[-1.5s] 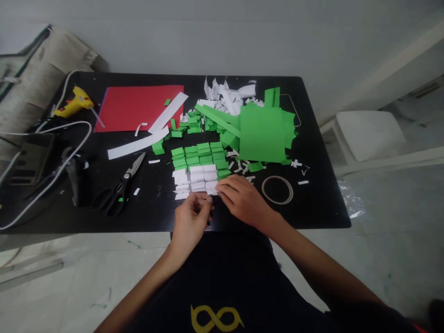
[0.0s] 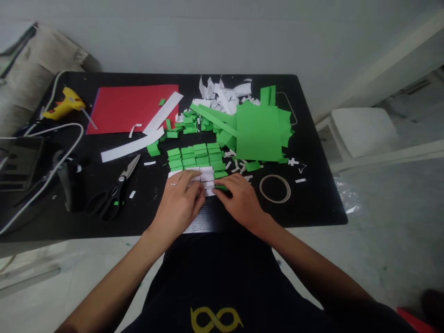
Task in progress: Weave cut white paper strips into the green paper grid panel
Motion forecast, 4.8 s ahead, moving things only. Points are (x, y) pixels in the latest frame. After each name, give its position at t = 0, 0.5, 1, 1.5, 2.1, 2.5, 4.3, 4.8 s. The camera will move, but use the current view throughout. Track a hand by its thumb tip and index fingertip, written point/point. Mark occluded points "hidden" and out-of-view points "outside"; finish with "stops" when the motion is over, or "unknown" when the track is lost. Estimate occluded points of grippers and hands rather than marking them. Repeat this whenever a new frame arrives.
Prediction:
black-handled scissors: (116, 189) (116, 189) (116, 189) (116, 189) (116, 189) (116, 189) (178, 195) (189, 209)
thin roll of white tape: (275, 189) (275, 189) (275, 189) (275, 189) (275, 189) (275, 189) (251, 214) (249, 216)
left hand: (203, 190)/(203, 189) (202, 187)/(204, 186) (203, 185)/(206, 184) (206, 190)/(208, 184) (206, 190)/(208, 185) (198, 193)/(204, 184) (175, 217)/(162, 212) (188, 220)/(173, 218)
right hand: (215, 187)/(213, 184) (216, 188)/(209, 188) (214, 190)/(208, 186) (213, 195)/(206, 189) (215, 197)/(206, 190) (231, 196)/(219, 186) (240, 221)/(237, 185) (240, 221)/(237, 192)

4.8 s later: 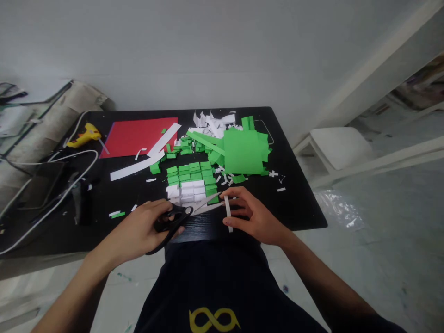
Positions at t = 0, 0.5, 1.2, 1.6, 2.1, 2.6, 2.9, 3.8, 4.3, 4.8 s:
black-handled scissors: (183, 215) (178, 215) (188, 215) (188, 216) (188, 216) (184, 214) (181, 213) (184, 220) (128, 202) (123, 207)
thin roll of white tape: (228, 214) (229, 215) (228, 216) (228, 217) (226, 219) (224, 219) (225, 221) (224, 226) (252, 196) (254, 195)
left hand: (182, 225)/(169, 225) (175, 227)/(163, 227) (183, 226)/(171, 227) (177, 226)/(171, 225) (177, 226)/(171, 225) (179, 221)/(171, 218) (174, 224)/(164, 225) (165, 228)/(161, 235) (132, 214)/(117, 226) (120, 215)/(107, 225)
right hand: (224, 222)/(222, 197) (225, 223)/(224, 201) (224, 228)/(226, 195) (224, 229)/(225, 196) (222, 231)/(222, 197) (220, 230)/(217, 201) (220, 228)/(216, 200) (220, 232)/(215, 208) (247, 206)/(240, 187) (230, 213)/(221, 188)

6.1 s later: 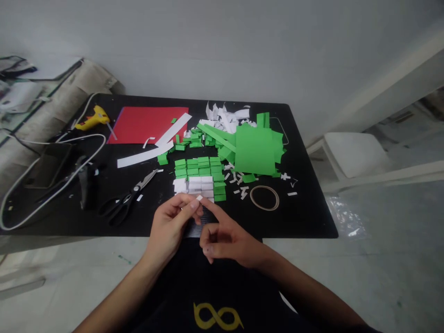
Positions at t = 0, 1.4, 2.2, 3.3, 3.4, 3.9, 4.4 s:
small piece of white tape: (200, 198) (209, 193) stops
left hand: (199, 201)/(199, 208) (202, 201)/(205, 201) (203, 199)/(205, 198) stops
right hand: (202, 255)/(195, 199) (214, 196)/(207, 191) (209, 199)/(206, 191) (210, 195)/(210, 195) stops

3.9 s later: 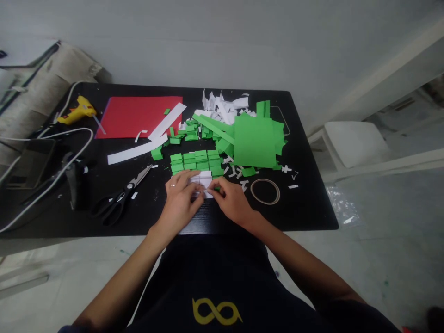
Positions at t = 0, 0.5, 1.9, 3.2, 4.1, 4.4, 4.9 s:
right hand: (209, 189)/(209, 190) (210, 190)/(207, 192) (206, 194)/(202, 196) (206, 194)/(203, 196) (208, 192)/(204, 193) (208, 191)/(207, 192) (254, 179)/(245, 178)

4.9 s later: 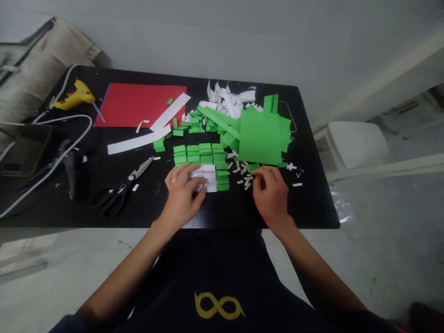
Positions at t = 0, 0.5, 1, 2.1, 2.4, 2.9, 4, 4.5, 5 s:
black-handled scissors: (123, 187) (123, 187) (123, 187) (123, 187) (123, 187) (123, 187) (137, 175) (176, 195) (181, 199)
thin roll of white tape: (269, 188) (269, 188) (269, 188) (269, 188) (268, 188) (265, 189) (239, 203) (237, 205) (234, 207)
left hand: (203, 185)/(207, 184) (203, 186)/(207, 186) (203, 195)/(210, 189) (191, 183)/(194, 179) (191, 180)/(194, 180) (163, 174)/(163, 172) (129, 193)/(125, 185) (170, 218)/(162, 202) (177, 214)/(159, 212)
right hand: (259, 175)/(250, 174) (214, 188)/(208, 187) (214, 195)/(209, 191) (220, 196)/(211, 187) (259, 193)/(258, 173) (260, 198)/(259, 172) (234, 216)/(232, 182) (234, 217)/(228, 178) (231, 221)/(223, 180)

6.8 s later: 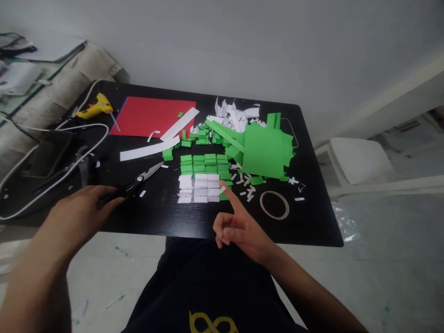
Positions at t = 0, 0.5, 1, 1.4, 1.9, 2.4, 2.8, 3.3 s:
small piece of white tape: (223, 189) (203, 198) (196, 197) (198, 187) (203, 191) stops
left hand: (131, 192)/(121, 192) (192, 209)/(200, 203) (190, 196)/(193, 196) (189, 186)/(191, 186) (196, 193)/(199, 190) (195, 194)/(200, 191) stops
right hand: (220, 234)/(220, 184) (208, 236)/(199, 195) (207, 224)/(195, 199) (207, 193)/(203, 191) (209, 195)/(203, 197) stops

